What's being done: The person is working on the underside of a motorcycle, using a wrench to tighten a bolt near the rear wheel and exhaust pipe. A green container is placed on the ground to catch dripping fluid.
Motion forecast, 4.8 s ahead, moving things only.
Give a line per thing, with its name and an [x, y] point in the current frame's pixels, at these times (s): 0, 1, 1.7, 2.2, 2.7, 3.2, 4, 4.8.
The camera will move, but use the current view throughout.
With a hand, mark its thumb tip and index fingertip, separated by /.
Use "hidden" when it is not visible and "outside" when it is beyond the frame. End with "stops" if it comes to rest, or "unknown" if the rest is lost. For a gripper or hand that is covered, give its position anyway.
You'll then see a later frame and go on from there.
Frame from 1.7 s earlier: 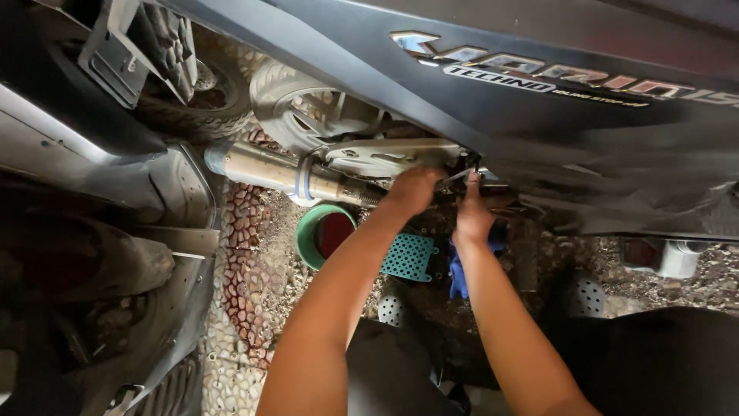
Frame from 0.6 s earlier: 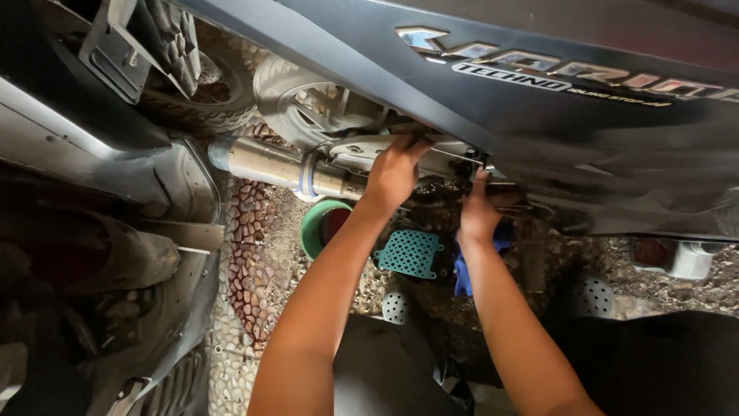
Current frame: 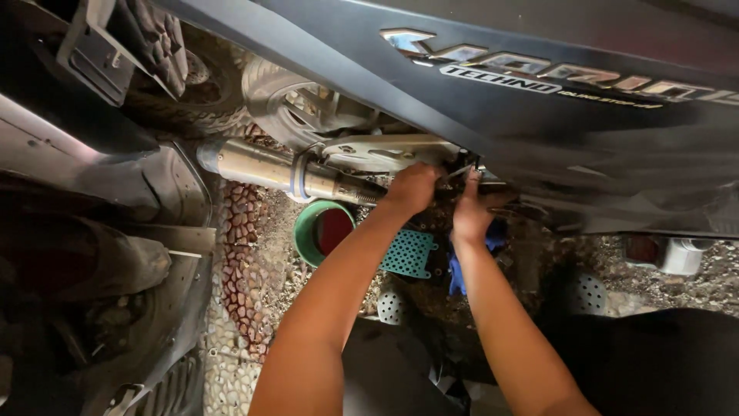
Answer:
silver metal wrench: [451, 174] [445, 153] [440, 150] [443, 150] [450, 171] [455, 162] [453, 155] [447, 149]
left hand: [428, 185]/[440, 179] [407, 163]/[432, 145] [414, 165]/[432, 141] [416, 152]/[421, 145] [428, 177]/[436, 174] [433, 168]/[435, 169] [425, 169]/[452, 148] [426, 146]/[428, 136]
right hand: [473, 171]/[518, 183] [473, 169]/[486, 165] [467, 166]/[482, 167] [474, 163]/[516, 174] [473, 165]/[516, 181] [480, 166]/[513, 179] [472, 173]/[507, 176] [479, 166]/[517, 173]

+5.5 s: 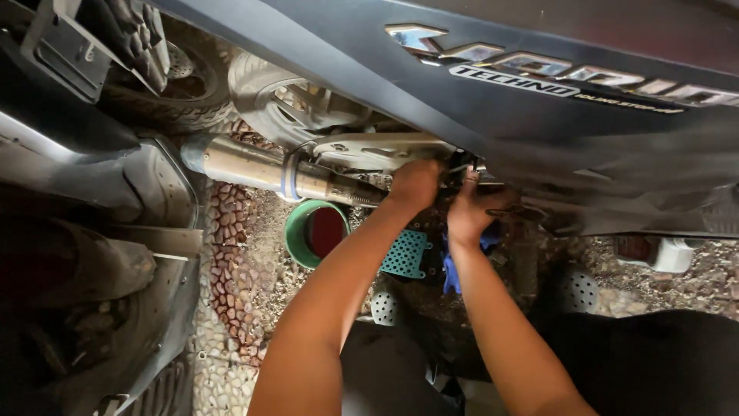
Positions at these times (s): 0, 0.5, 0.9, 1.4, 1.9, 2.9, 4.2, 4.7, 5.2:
left hand: [430, 177]/[434, 177] [428, 176]/[431, 177] [422, 185]/[436, 178] [430, 182]/[452, 164] [430, 175]/[443, 162] [441, 171]/[449, 155] [445, 163]/[447, 149] [432, 164]/[430, 153] [414, 174]/[425, 165]
right hand: [471, 170]/[503, 172] [470, 173]/[514, 181] [467, 174]/[505, 173] [462, 176]/[511, 178] [468, 176]/[509, 175] [465, 172]/[510, 179] [472, 173]/[477, 178] [478, 176]/[507, 178] [480, 176]/[521, 185]

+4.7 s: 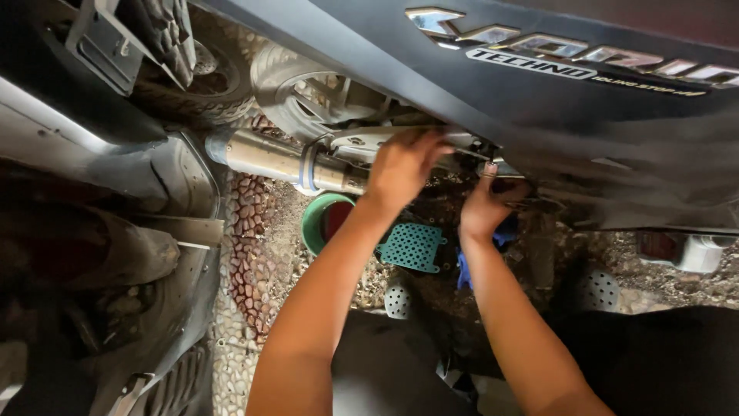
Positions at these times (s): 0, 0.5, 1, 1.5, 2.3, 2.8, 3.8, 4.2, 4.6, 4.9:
silver metal wrench: [462, 150] [459, 154] [467, 165] [459, 151] [472, 143] [475, 163] [469, 154] [492, 148] [473, 150] [475, 153]
left hand: [444, 152]/[442, 140] [425, 163]/[437, 153] [447, 171]/[456, 169] [422, 160]/[439, 146] [439, 158]/[460, 133] [453, 168]/[457, 167] [441, 159]/[454, 146] [474, 161]/[484, 147] [440, 162]/[464, 141] [436, 165]/[464, 145]
right hand: [491, 166]/[520, 169] [493, 166]/[535, 176] [489, 163]/[530, 180] [492, 163]/[519, 168] [498, 159]/[529, 169] [498, 161]/[547, 173] [501, 163]/[531, 164] [506, 162]/[539, 169] [498, 163]/[531, 165] [504, 162]/[533, 166]

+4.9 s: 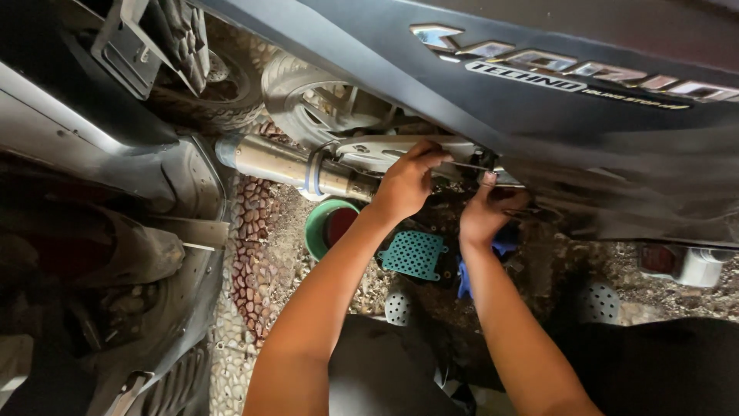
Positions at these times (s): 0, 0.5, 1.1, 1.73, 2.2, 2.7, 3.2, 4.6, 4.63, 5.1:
silver metal wrench: [462, 165] [458, 169] [464, 180] [466, 179] [467, 173] [470, 177] [463, 183] [460, 164] stops
left hand: [423, 174]/[449, 156] [436, 178]/[449, 166] [444, 190]/[445, 185] [447, 189]/[460, 179] [452, 183]/[469, 170] [462, 180]/[473, 170] [454, 187]/[463, 184] [435, 172]/[452, 158] [435, 172]/[452, 158] [440, 169]/[439, 159]
right hand: [490, 174]/[518, 180] [496, 173]/[500, 173] [486, 178]/[508, 181] [485, 176]/[507, 180] [487, 179]/[509, 181] [489, 177]/[517, 190] [481, 181]/[487, 183] [482, 177]/[482, 180] [482, 177]/[481, 180] [485, 176]/[476, 185]

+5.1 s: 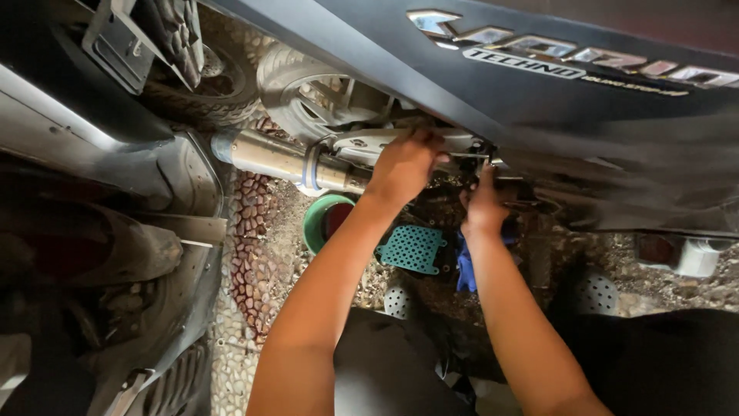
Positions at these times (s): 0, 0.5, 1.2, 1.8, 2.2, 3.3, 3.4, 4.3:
silver metal wrench: [460, 155] [457, 156] [462, 169] [466, 170] [464, 170] [459, 161] [462, 160] [450, 152]
left hand: [442, 158]/[440, 147] [429, 163]/[431, 160] [444, 171]/[451, 170] [450, 179]/[469, 164] [450, 175]/[467, 161] [441, 168]/[446, 160] [442, 169]/[450, 160] [429, 148]/[432, 136]
right hand: [487, 164]/[478, 174] [487, 163]/[491, 167] [481, 169]/[481, 173] [485, 171]/[473, 178] [478, 168]/[479, 175] [479, 168]/[471, 174] stops

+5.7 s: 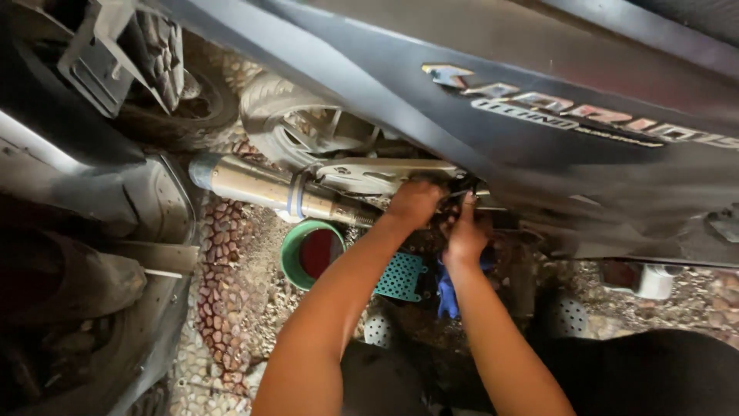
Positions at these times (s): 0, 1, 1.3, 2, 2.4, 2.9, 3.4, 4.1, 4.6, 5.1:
silver metal wrench: [450, 195] [436, 227] [458, 238] [462, 228] [466, 230] [474, 219] [466, 201] [445, 209] [442, 178] [447, 171]
left hand: [435, 199]/[437, 199] [405, 231]/[409, 228] [382, 254]/[379, 234] [368, 210]/[367, 199] [374, 209]/[374, 194] [376, 210]/[373, 194] [399, 218]/[399, 194] [412, 206]/[416, 205] [417, 179]/[415, 171] [417, 176]/[419, 172]
right hand: [470, 193]/[464, 202] [433, 239]/[427, 231] [478, 231]/[474, 229] [469, 237]/[469, 229] [485, 249]/[479, 229] [494, 238]/[486, 218] [482, 217]/[479, 203] [489, 219]/[472, 219] [476, 180]/[452, 181] [479, 170]/[462, 163]

